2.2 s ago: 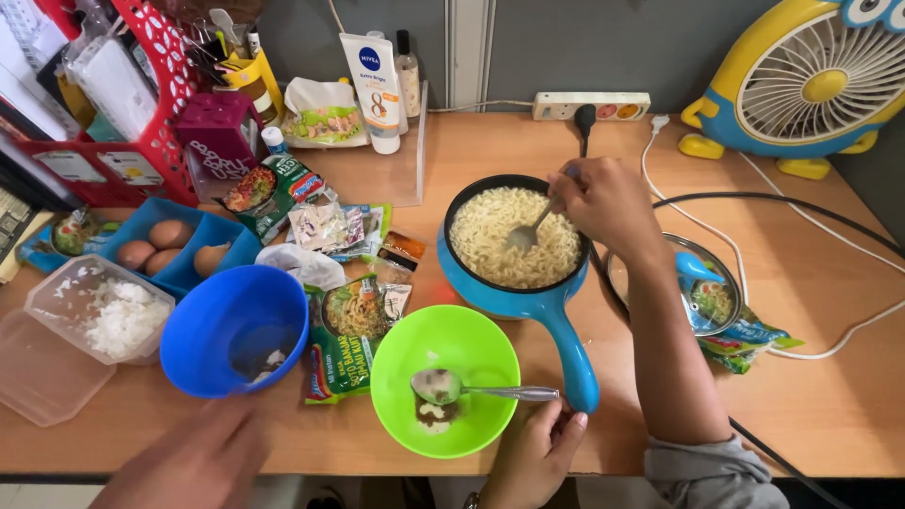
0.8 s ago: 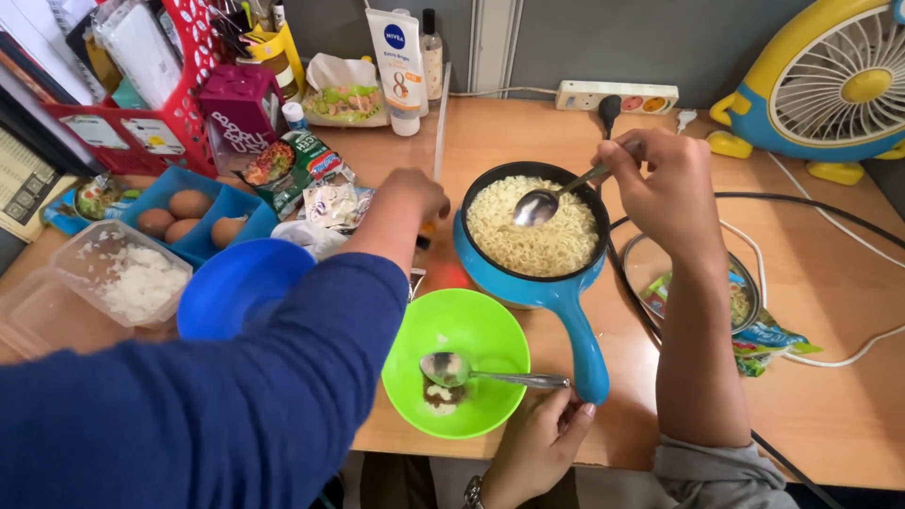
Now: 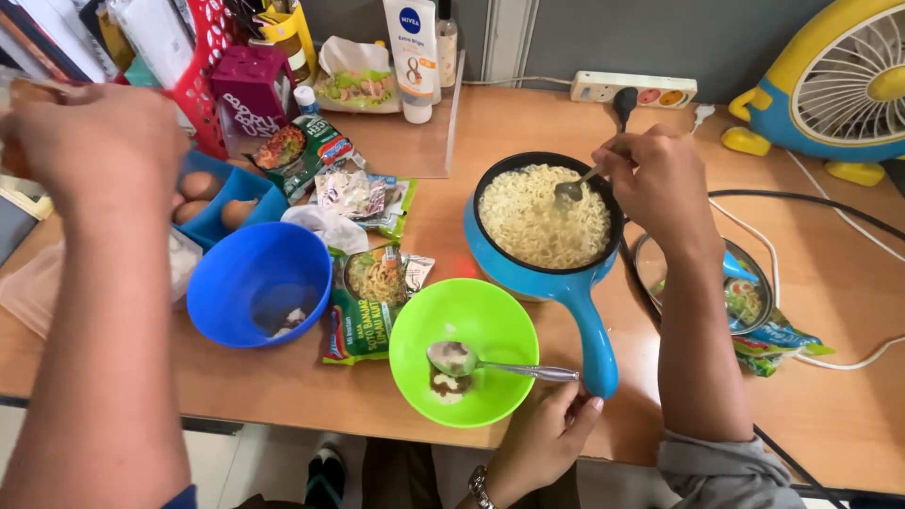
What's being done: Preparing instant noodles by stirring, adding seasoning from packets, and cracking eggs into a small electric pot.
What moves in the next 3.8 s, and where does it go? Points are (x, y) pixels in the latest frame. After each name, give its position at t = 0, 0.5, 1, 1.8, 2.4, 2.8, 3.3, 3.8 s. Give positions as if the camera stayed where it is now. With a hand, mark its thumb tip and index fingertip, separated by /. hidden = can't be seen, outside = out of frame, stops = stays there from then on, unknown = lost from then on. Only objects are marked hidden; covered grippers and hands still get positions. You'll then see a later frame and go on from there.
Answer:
metal stirring spoon: (583, 181) (566, 178) (559, 215) (589, 177) (541, 208) (582, 174) (583, 192) (566, 192)
right hand: (606, 155)/(600, 154) (592, 165)/(582, 165) (587, 181)/(578, 198) (609, 156)/(604, 160) (570, 161)/(567, 186) (602, 145)/(603, 152) (594, 165)/(593, 175) (608, 144)/(598, 166)

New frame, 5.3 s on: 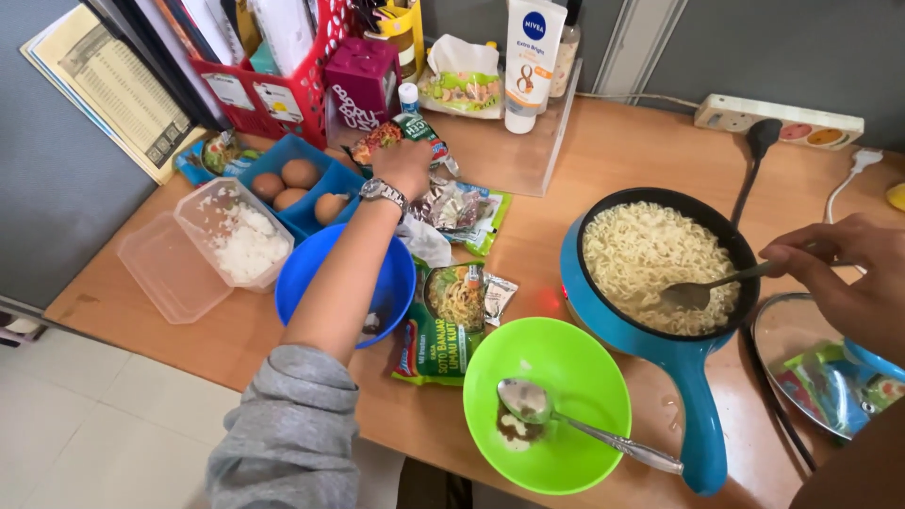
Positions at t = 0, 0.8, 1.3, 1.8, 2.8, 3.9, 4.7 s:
metal stirring spoon: (724, 281) (732, 283) (734, 279) (734, 280) (735, 297) (757, 305) (757, 305)
silver foil seasoning sachet: hidden hidden (438, 170) (443, 163) (311, 364) outside outside
left hand: (414, 174)/(420, 176) (426, 205)/(409, 192) (419, 160)/(418, 172) (434, 164)/(425, 154) (289, 382)/(284, 366) outside outside
right hand: (767, 248)/(771, 255) (770, 253)/(773, 252) (770, 253)/(771, 247) (769, 252)/(773, 248) (794, 263)/(790, 271) outside outside

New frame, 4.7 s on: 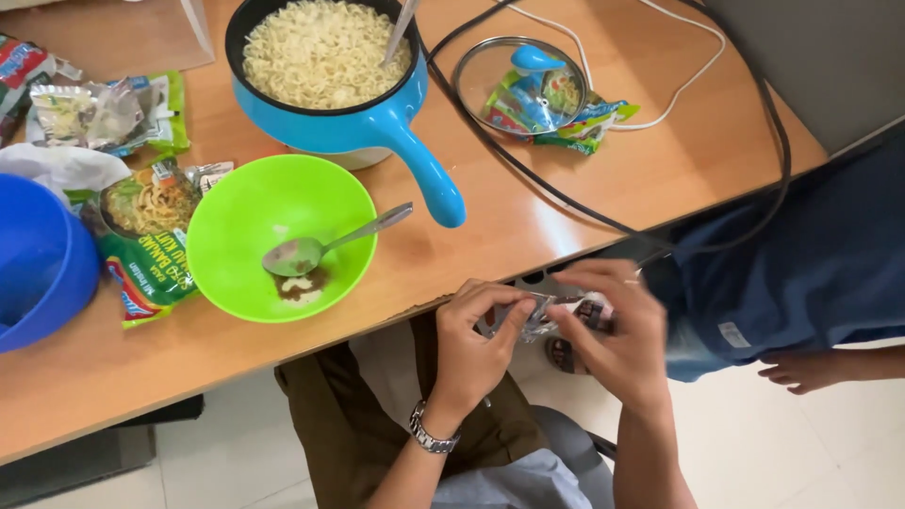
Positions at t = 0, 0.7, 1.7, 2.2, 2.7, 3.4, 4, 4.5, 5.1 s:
silver foil seasoning sachet: (549, 314) (511, 305) (497, 306) (505, 299) (510, 306) (563, 304) (525, 297) (512, 277) (474, 186)
left hand: (533, 295)/(533, 298) (489, 289)/(488, 288) (474, 295)/(475, 296) (484, 292)/(487, 296) (532, 290)/(529, 297) (556, 304)/(559, 309) (536, 279)/(533, 289) (491, 270)/(490, 269) (452, 180)/(440, 174)
right hand: (552, 306)/(562, 282) (482, 409)/(478, 397) (589, 283)/(591, 283) (590, 116)/(564, 98) (542, 290)/(532, 284) (577, 288)/(591, 306) (583, 163)/(579, 199) (603, 106)/(582, 100) (588, 120)/(573, 113)

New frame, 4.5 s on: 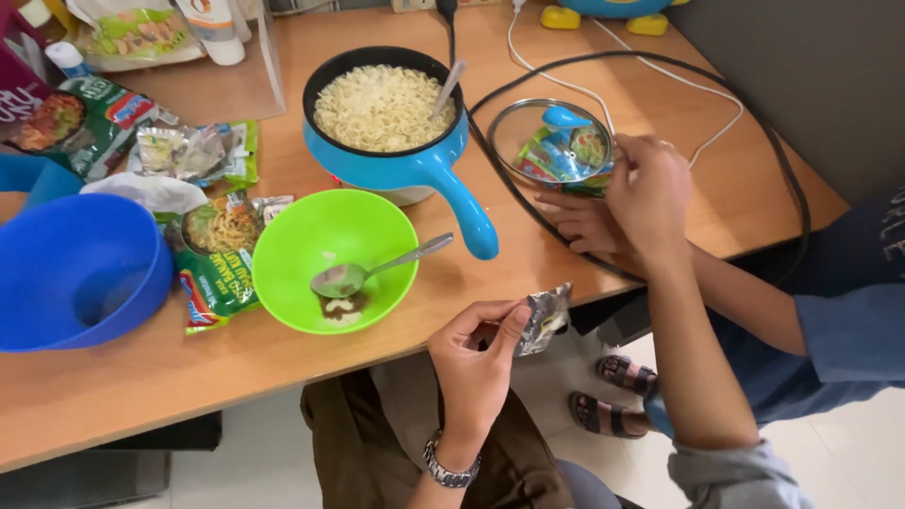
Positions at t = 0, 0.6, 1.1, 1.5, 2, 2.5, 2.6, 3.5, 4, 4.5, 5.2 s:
green plastic bowl: (335, 262) (335, 262) (335, 262) (335, 262) (347, 266) (477, 357) (588, 320) (722, 213) (714, 215) stops
metal spoon with patterned handle: (379, 267) (379, 267) (379, 267) (379, 267) (389, 274) (519, 384) (613, 359) (714, 255) (691, 248) stops
silver foil seasoning sachet: (543, 320) (511, 230) (528, 216) (667, 199) (767, 203) (831, 198) (827, 202) outside (706, 149) stops
left hand: (526, 308)/(524, 308) (499, 220)/(489, 214) (525, 232)/(507, 215) (416, 326)/(307, 301) (387, 330)/(333, 335) (442, 434)/(410, 370) (590, 403)/(545, 391) (728, 269)/(689, 238) (621, 316)/(592, 275) (251, 361)/(284, 354) (244, 101)/(236, 94)
right hand: (631, 165)/(612, 159) (618, 176)/(605, 169) (527, 256)/(529, 265) (654, 237)/(649, 228) (745, 233)/(745, 243) (810, 221)/(787, 225) (811, 233)/(792, 241) outside/(896, 223) (777, 354)/(791, 338) (572, 283)/(583, 269) (463, 96)/(464, 89)

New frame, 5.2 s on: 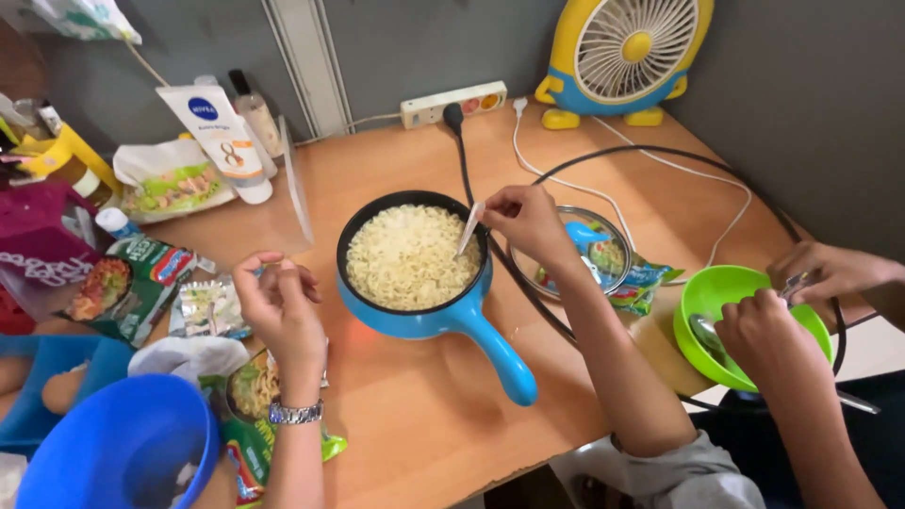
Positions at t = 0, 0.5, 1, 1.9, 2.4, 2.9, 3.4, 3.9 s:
metal stirring spoon: (468, 230) (450, 225) (447, 230) (449, 213) (448, 187) (453, 183) (456, 187) (458, 196)
left hand: (285, 263)/(278, 258) (276, 274)/(267, 268) (279, 279)/(279, 273) (314, 304)/(308, 306) (325, 322)/(326, 331) (324, 333)/(321, 340) (325, 334)/(322, 340) (318, 338)/(321, 329)
right hand: (480, 220)/(480, 212) (452, 203)/(457, 193) (451, 201)/(443, 199) (455, 193)/(447, 201) (453, 161)/(450, 170) (460, 153)/(456, 169) (461, 155)/(458, 172) (458, 167)/(460, 179)

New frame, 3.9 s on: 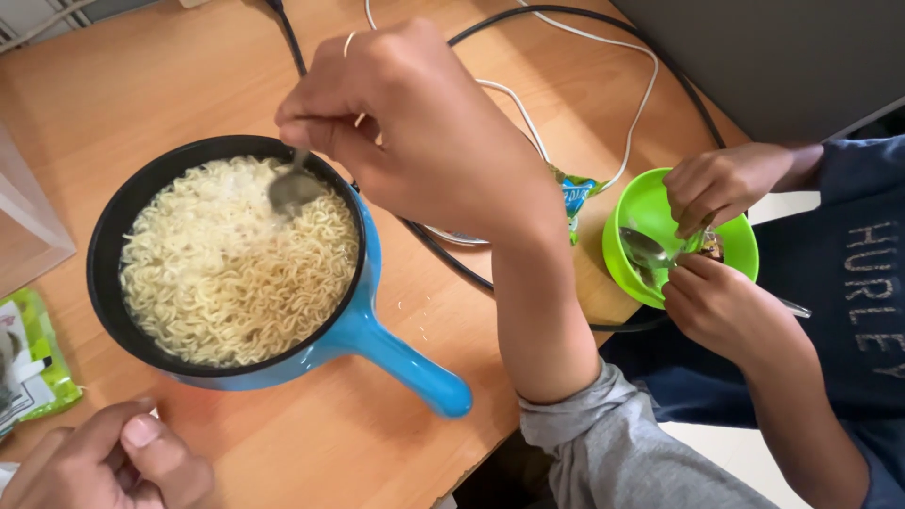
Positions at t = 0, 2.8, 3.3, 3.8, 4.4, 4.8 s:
metal stirring spoon: (296, 180) hidden hidden hidden (292, 212) (285, 227)
right hand: (277, 120)/(291, 142) (709, 267)/(719, 273) (675, 290)/(664, 293) (498, 235)/(522, 237) (279, 170)/(296, 178) (281, 164)/(316, 204)

